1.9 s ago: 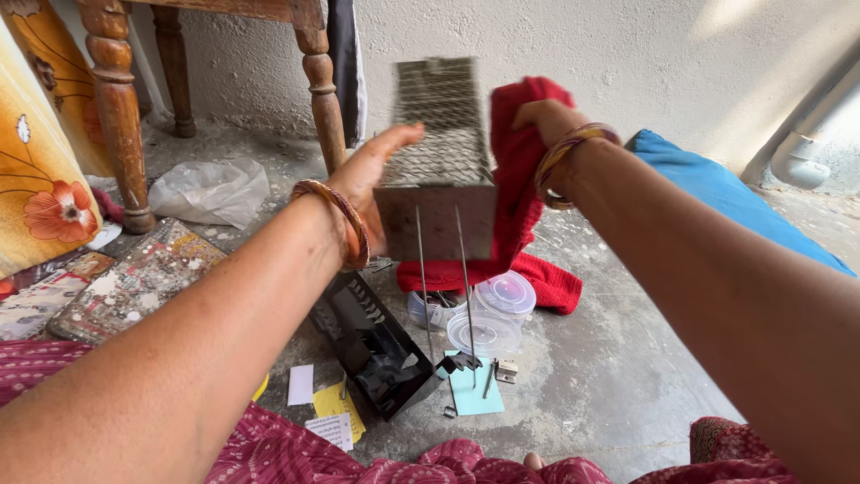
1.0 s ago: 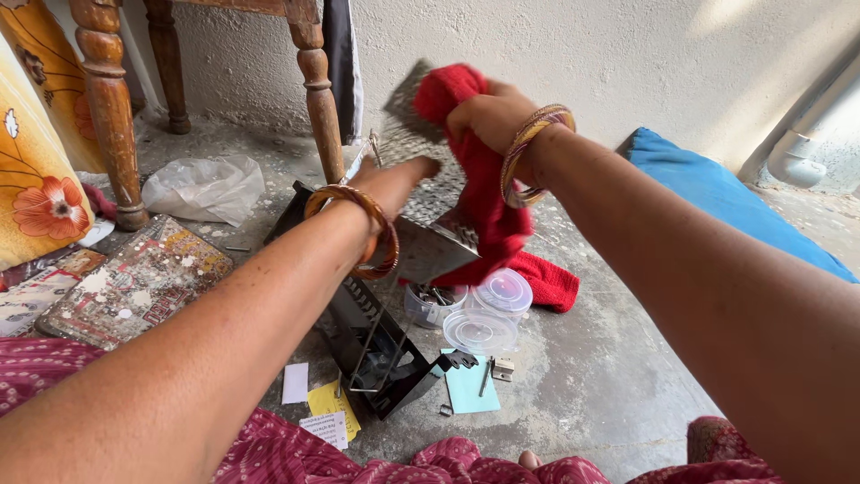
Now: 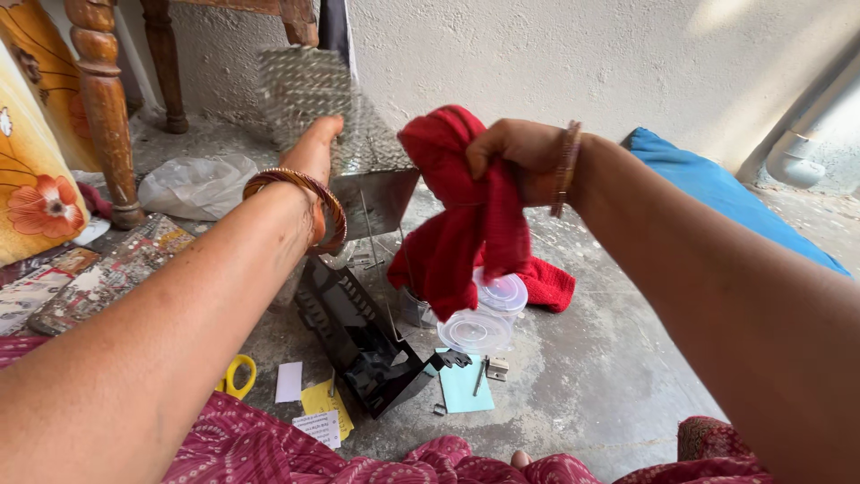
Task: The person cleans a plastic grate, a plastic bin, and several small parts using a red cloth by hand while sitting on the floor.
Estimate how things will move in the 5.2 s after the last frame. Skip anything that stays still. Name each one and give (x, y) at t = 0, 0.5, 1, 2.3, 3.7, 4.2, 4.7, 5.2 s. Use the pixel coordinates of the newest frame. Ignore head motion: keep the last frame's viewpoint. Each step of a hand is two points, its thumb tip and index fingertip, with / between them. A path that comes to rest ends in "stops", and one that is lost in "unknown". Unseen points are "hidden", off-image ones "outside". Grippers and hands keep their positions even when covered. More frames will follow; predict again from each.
metal mesh cage trap: (343, 141) (443, 142) (407, 152) (335, 119) (541, 237) (654, 334) (622, 375) (622, 375)
red cloth: (464, 215) (501, 203) (494, 205) (479, 229) (649, 214) (636, 246) (625, 273) (616, 297)
clear plastic container with closed lid: (500, 296) (500, 296) (500, 296) (500, 296) (500, 296) (500, 296) (500, 296) (509, 325)
left hand: (342, 119)/(313, 162) (431, 124)/(421, 137) (394, 113)/(397, 161) (332, 93)/(309, 128) (527, 227)/(498, 251) (631, 332)/(588, 333) (512, 286)/(480, 232) (524, 330)/(470, 282)
right hand: (474, 173)/(465, 171) (507, 83)/(480, 102) (510, 88)/(501, 102) (479, 191)/(468, 196) (752, 39)/(825, 31) unknown

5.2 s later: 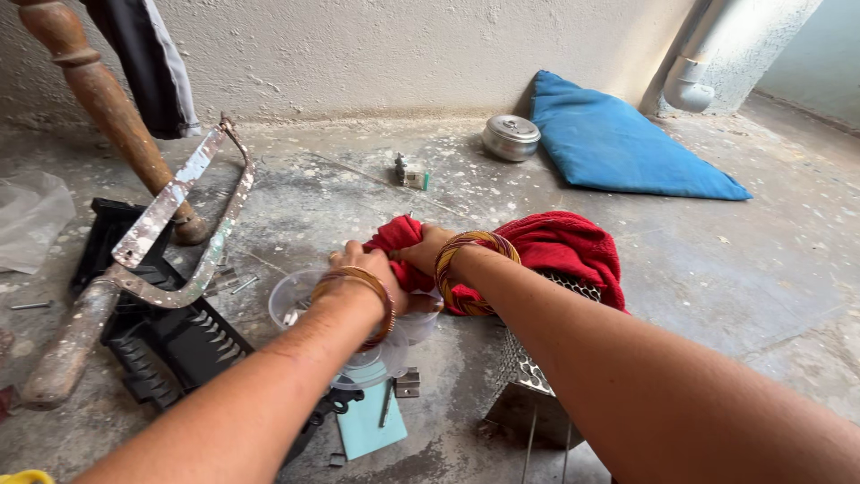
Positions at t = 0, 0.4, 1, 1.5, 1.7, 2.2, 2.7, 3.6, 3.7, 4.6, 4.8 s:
red cloth: (537, 253) (533, 247) (414, 85) (513, 279) (485, 274) (489, 250) (505, 255) (544, 246) (529, 248) (533, 243) (485, 267)
clear plastic container with closed lid: (414, 316) (414, 303) (313, 173) (367, 234) (361, 227) (320, 209) (363, 215) (426, 168) (408, 175) (381, 199) (439, 214)
left hand: (438, 314)/(373, 267) (437, 338)/(378, 267) (362, 201)/(280, 138) (410, 254)/(381, 186) (412, 272)/(375, 149) (347, 212)/(322, 140) (387, 243)/(361, 156) (422, 165)/(378, 146) (400, 146)/(384, 158) (351, 164)/(372, 185) (403, 161)/(433, 198)
right hand: (385, 256)/(417, 239) (405, 244)/(421, 261) outside/(422, 30) (391, 143)/(393, 136) (402, 125)/(427, 146) (365, 184)/(377, 141) (399, 180)/(393, 187) (460, 138)/(424, 149) (449, 156)/(415, 167) (440, 146)/(431, 144) (459, 136)/(420, 175)

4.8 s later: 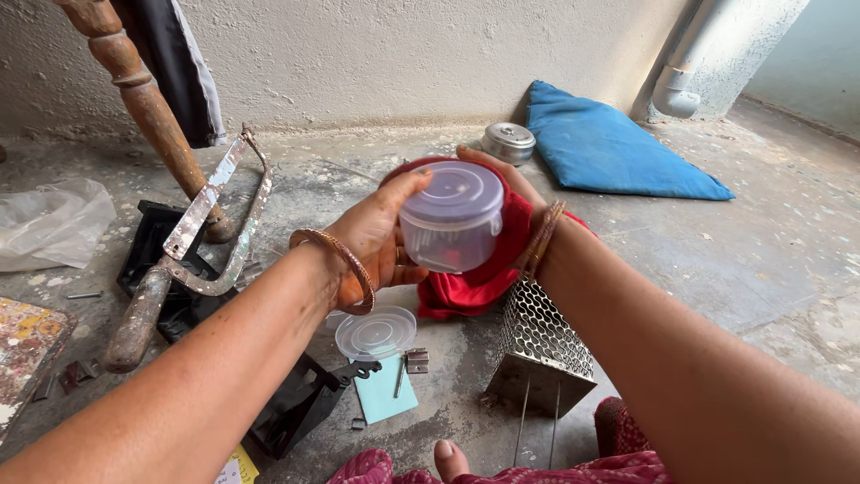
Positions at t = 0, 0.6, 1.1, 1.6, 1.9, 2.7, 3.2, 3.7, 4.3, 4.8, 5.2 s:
red cloth: (490, 262) (523, 239) (483, 265) (502, 235) (485, 241) (517, 201) (530, 237) (533, 251) (523, 245) (496, 114) (478, 113)
clear plastic container with closed lid: (451, 215) (414, 186) (414, 198) (388, 217) (434, 231) (465, 219) (423, 242) (402, 245) stops
left hand: (419, 171)/(444, 203) (398, 161)/(405, 177) (383, 169)/(412, 192) (376, 180)/(384, 184) (433, 220)/(427, 193) (462, 198)/(444, 186) (421, 241)/(372, 234) (455, 329)/(414, 300) (423, 314)/(399, 285) (313, 240)/(297, 198) (219, 268)/(192, 223)
right hand: (465, 148)/(431, 182) (470, 155)/(466, 163) (456, 177)/(425, 193) (392, 174)/(398, 143) (453, 165)/(443, 181) (564, 121)/(557, 128) (510, 188)/(513, 146) (446, 285)/(427, 262) (458, 236)/(452, 217) (524, 36)/outside outside

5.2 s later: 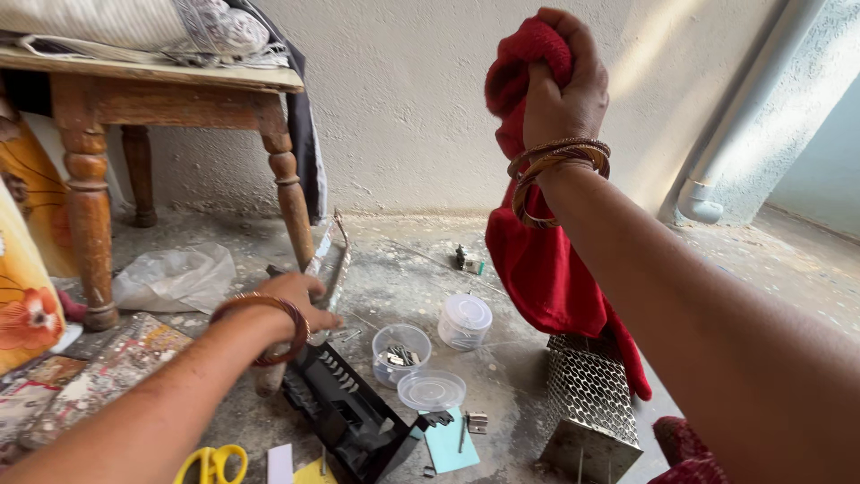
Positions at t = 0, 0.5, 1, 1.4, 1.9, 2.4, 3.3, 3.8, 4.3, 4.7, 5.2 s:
red cloth: (540, 229) (443, 321) (510, 340) (468, 340) (490, 343) (505, 341) (500, 333) (470, 329) (454, 315) (453, 312) (462, 327)
black plastic grate: (336, 397) (336, 397) (330, 373) (294, 396) (304, 403) (304, 403) (307, 399) (291, 365) (359, 321) (394, 374) (344, 333)
paint-spattered hacksaw: (320, 276) (320, 276) (320, 276) (332, 303) (364, 299) (352, 283) stops
left hand: (339, 324)/(318, 289) (401, 439)/(359, 396) (392, 475)/(385, 422) (350, 482)/(318, 459) (386, 368)/(361, 311) (297, 346)/(243, 300) (286, 377)/(257, 377) (275, 301)/(258, 317) (332, 248)/(321, 248) (381, 295)/(377, 301) (316, 256)/(309, 265)
right hand: (542, 69)/(545, 26) (378, 260)/(390, 257) (382, 290)/(391, 286) (432, 283)/(447, 272) (464, 280)/(479, 265) (396, 279)/(408, 267) (393, 293)/(400, 285) (413, 243)/(408, 246) (372, 241)/(375, 195) (395, 233)/(417, 222) (363, 304)/(367, 271)

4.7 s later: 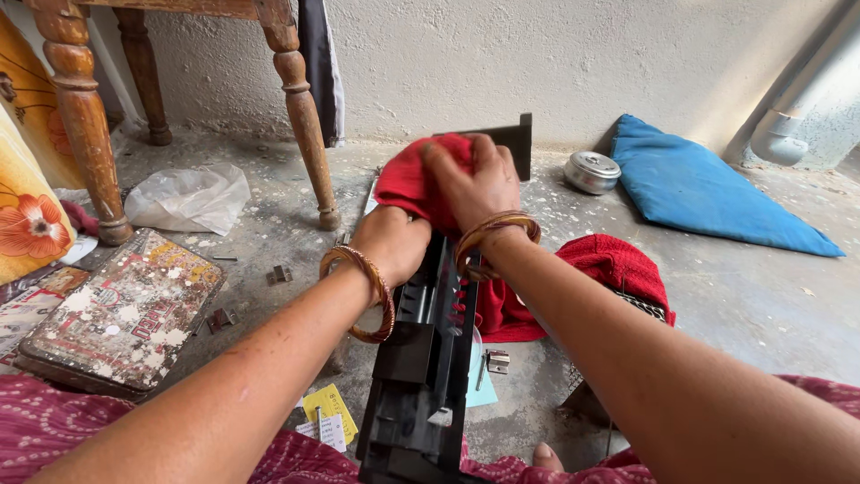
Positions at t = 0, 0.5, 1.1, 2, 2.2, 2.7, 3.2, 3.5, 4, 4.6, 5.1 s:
red cloth: (497, 249) (505, 267) (510, 279) (512, 284) (519, 279) (510, 281) (527, 256) (529, 290) (541, 289) (515, 268) (520, 269)
black plastic grate: (430, 309) (378, 261) (368, 235) (359, 218) (417, 293) (384, 255) (363, 264) (426, 237) (453, 215) (418, 252) (434, 242)
left hand: (418, 224)/(413, 232) (348, 178)/(340, 188) (346, 167)/(330, 174) (331, 154)/(320, 166) (400, 191)/(391, 202) (364, 173)/(352, 190) (362, 168)/(357, 181) (384, 164)/(392, 164) (471, 220)/(416, 187) (399, 150)/(452, 193) (450, 217)/(461, 232)
right hand: (439, 154)/(463, 144) (398, 233)/(403, 198) (394, 254)/(396, 216) (408, 254)/(399, 218) (470, 205)/(469, 180) (434, 225)/(426, 191) (554, 162)/(539, 169) (467, 143)/(427, 178) (468, 157)/(459, 165) (421, 191)/(416, 175) (452, 176)/(470, 156)

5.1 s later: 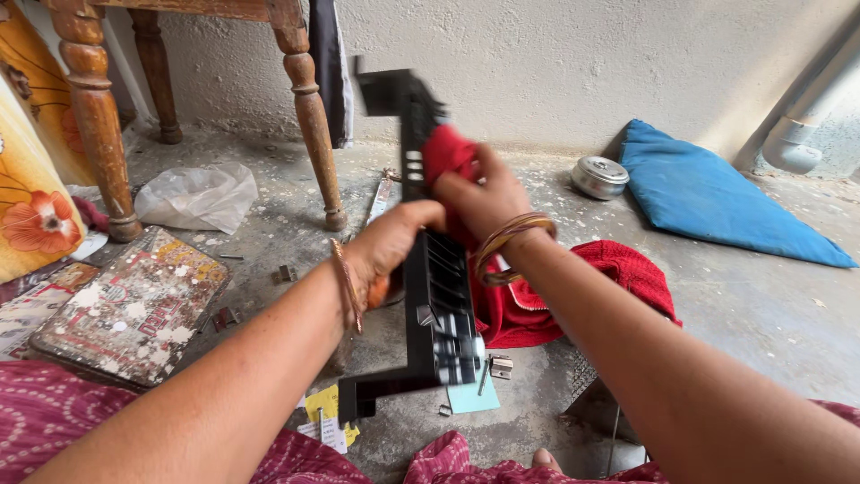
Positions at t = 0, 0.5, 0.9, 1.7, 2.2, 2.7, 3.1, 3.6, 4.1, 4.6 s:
red cloth: (517, 276) (508, 264) (514, 265) (542, 256) (522, 288) (536, 259) (521, 287) (506, 256) (510, 283) (521, 280)
black plastic grate: (427, 249) (428, 240) (438, 247) (459, 260) (357, 212) (460, 256) (340, 198) (390, 193) (429, 165) (431, 198)
left hand: (445, 223)/(457, 238) (461, 243)/(464, 242) (451, 248)/(456, 249) (466, 267)/(471, 258) (378, 173)/(389, 180) (474, 264)/(475, 253) (362, 176)/(363, 174) (386, 161)/(387, 154) (424, 162)/(362, 147) (431, 158)/(453, 193)
right hand: (448, 180)/(468, 160) (490, 167)/(509, 148) (483, 178)/(492, 156) (557, 140)/(579, 121) (410, 221)/(409, 186) (556, 142)/(577, 116) (432, 236)/(409, 209) (514, 153)/(494, 170) (430, 152)/(439, 146) (456, 162)/(442, 167)

